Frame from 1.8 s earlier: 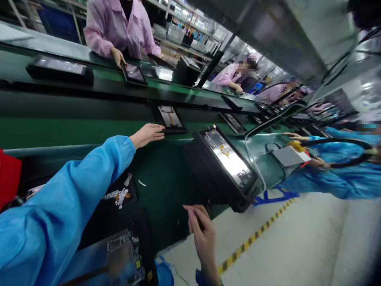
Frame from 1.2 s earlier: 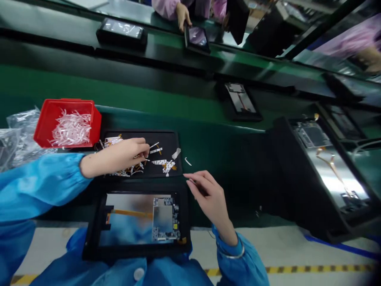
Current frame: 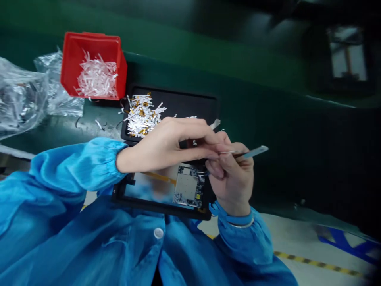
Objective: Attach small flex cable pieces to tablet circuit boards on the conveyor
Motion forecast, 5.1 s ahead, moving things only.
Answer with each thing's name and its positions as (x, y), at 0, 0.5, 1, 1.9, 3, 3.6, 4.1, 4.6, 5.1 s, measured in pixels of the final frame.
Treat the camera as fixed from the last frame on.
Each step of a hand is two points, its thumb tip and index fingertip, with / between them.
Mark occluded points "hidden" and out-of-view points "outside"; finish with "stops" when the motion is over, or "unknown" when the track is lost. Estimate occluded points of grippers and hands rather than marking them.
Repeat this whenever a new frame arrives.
metal tweezers: (247, 155) (227, 175) (220, 166) (248, 163) (231, 152) stops
small white flex cable with orange tab: (221, 153) (193, 168) (191, 163) (196, 165) stops
left hand: (215, 153)/(217, 153) (151, 142)/(146, 146) (148, 130)/(156, 124) (189, 164)/(198, 160) (187, 166)/(200, 160) (187, 173)/(197, 168) (187, 171)/(200, 165) stops
right hand: (218, 148)/(210, 149) (201, 166)/(193, 164) (207, 162)/(194, 163) (231, 161)/(221, 158) (218, 153)/(231, 151) stops

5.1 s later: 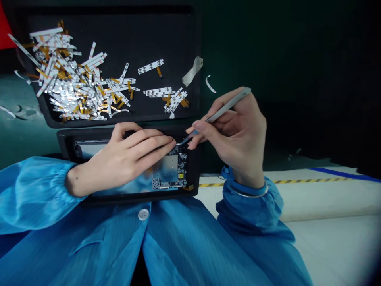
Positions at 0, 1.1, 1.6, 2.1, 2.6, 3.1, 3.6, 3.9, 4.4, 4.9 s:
metal tweezers: (215, 117) (248, 203) (216, 216) (207, 217) (199, 217) (191, 218) (183, 211) (180, 207) (198, 195) (197, 197)
left hand: (155, 154)/(176, 143) (159, 159)/(177, 148) (190, 185)/(188, 177) (192, 197)/(187, 195) (181, 187)/(180, 188) (163, 179)/(167, 183) (164, 189)/(171, 185) (163, 189)/(171, 185) (161, 185)/(174, 187) (164, 187)/(175, 187)
right hand: (189, 125)/(213, 118) (258, 179)/(240, 202) (200, 204)/(196, 204) (188, 199)/(192, 200) (183, 196)/(182, 197) (184, 196)/(178, 198) (181, 196)/(176, 197) (179, 197)/(175, 194) (180, 187)/(188, 194) (181, 187)/(184, 188)

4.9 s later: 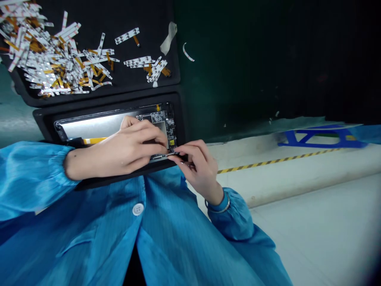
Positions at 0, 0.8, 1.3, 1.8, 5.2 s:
metal tweezers: (188, 161) (174, 172) (174, 175) (176, 174) (374, 139)
left hand: (155, 154)/(166, 155) (154, 155)/(166, 155) (155, 156)/(166, 154) (154, 155)/(165, 155) outside
right hand: (172, 157)/(175, 154) (177, 161)/(173, 161) (177, 162)/(172, 157) (177, 161)/(173, 157) outside

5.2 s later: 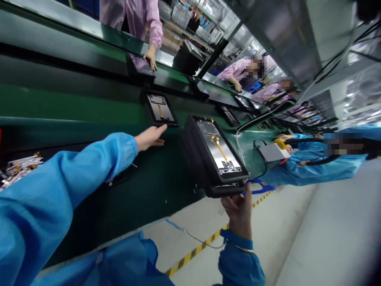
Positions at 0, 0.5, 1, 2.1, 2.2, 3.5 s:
black tablet with exposed circuit board: (219, 149) (215, 163) (72, 252) (52, 275) stops
black tablet with exposed circuit board: (213, 162) (205, 178) (54, 282) hidden hidden hidden
metal tweezers: (233, 205) (198, 229) (172, 181) (101, 163) (98, 164) (100, 183)
small white flex cable with orange tab: hidden hidden hidden (82, 177) (84, 177) (71, 187)
left hand: (166, 126)/(164, 132) (201, 161)/(192, 156) outside/(37, 207) (70, 176)/(72, 175) (71, 177)/(75, 174) (70, 193)/(56, 206)
right hand: (246, 183)/(233, 184) (222, 222)/(211, 224) (166, 161)/(160, 159) (95, 158)/(94, 163) (91, 160)/(88, 165) (75, 187)/(77, 187)

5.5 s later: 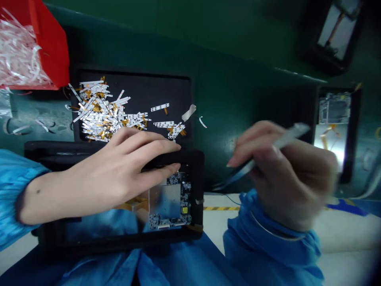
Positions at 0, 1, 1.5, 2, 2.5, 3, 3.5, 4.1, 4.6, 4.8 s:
metal tweezers: (261, 157) (225, 142) (226, 141) (230, 141) (250, 216) (216, 243) (204, 281) (200, 284) (194, 274) (191, 270)
left hand: (155, 177)/(179, 168) (148, 190)/(170, 184) (144, 185)/(172, 180) (150, 188)/(173, 178) (148, 189)/(173, 183) (161, 207)/(174, 199) (185, 217)/(181, 225) (172, 224)/(184, 223) (169, 233)/(187, 222) (168, 232)/(183, 221)
right hand: (258, 142)/(234, 165) (198, 153)/(219, 143) (198, 153)/(219, 142) (198, 155)/(219, 146) (245, 206)/(227, 213) (195, 230)/(202, 235) (187, 237)/(187, 238) (191, 251)/(184, 241) (187, 244)/(183, 238) (184, 241)/(182, 236)

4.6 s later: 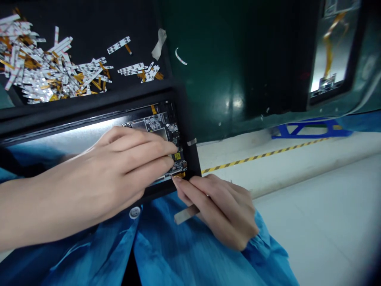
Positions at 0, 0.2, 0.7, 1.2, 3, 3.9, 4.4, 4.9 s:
metal tweezers: (193, 211) (190, 208) (190, 193) (183, 203) (244, 130) (213, 17) hidden hidden
small white flex cable with orange tab: hidden hidden hidden hidden hidden (111, 30) hidden outside
left hand: (153, 178)/(175, 165) (153, 177)/(172, 166) (153, 170)/(175, 169) (151, 169)/(171, 172) unknown
right hand: (183, 188)/(177, 184) (178, 186)/(175, 182) (183, 182)/(174, 179) (183, 192)/(176, 181) (237, 123)/(233, 113) outside unknown

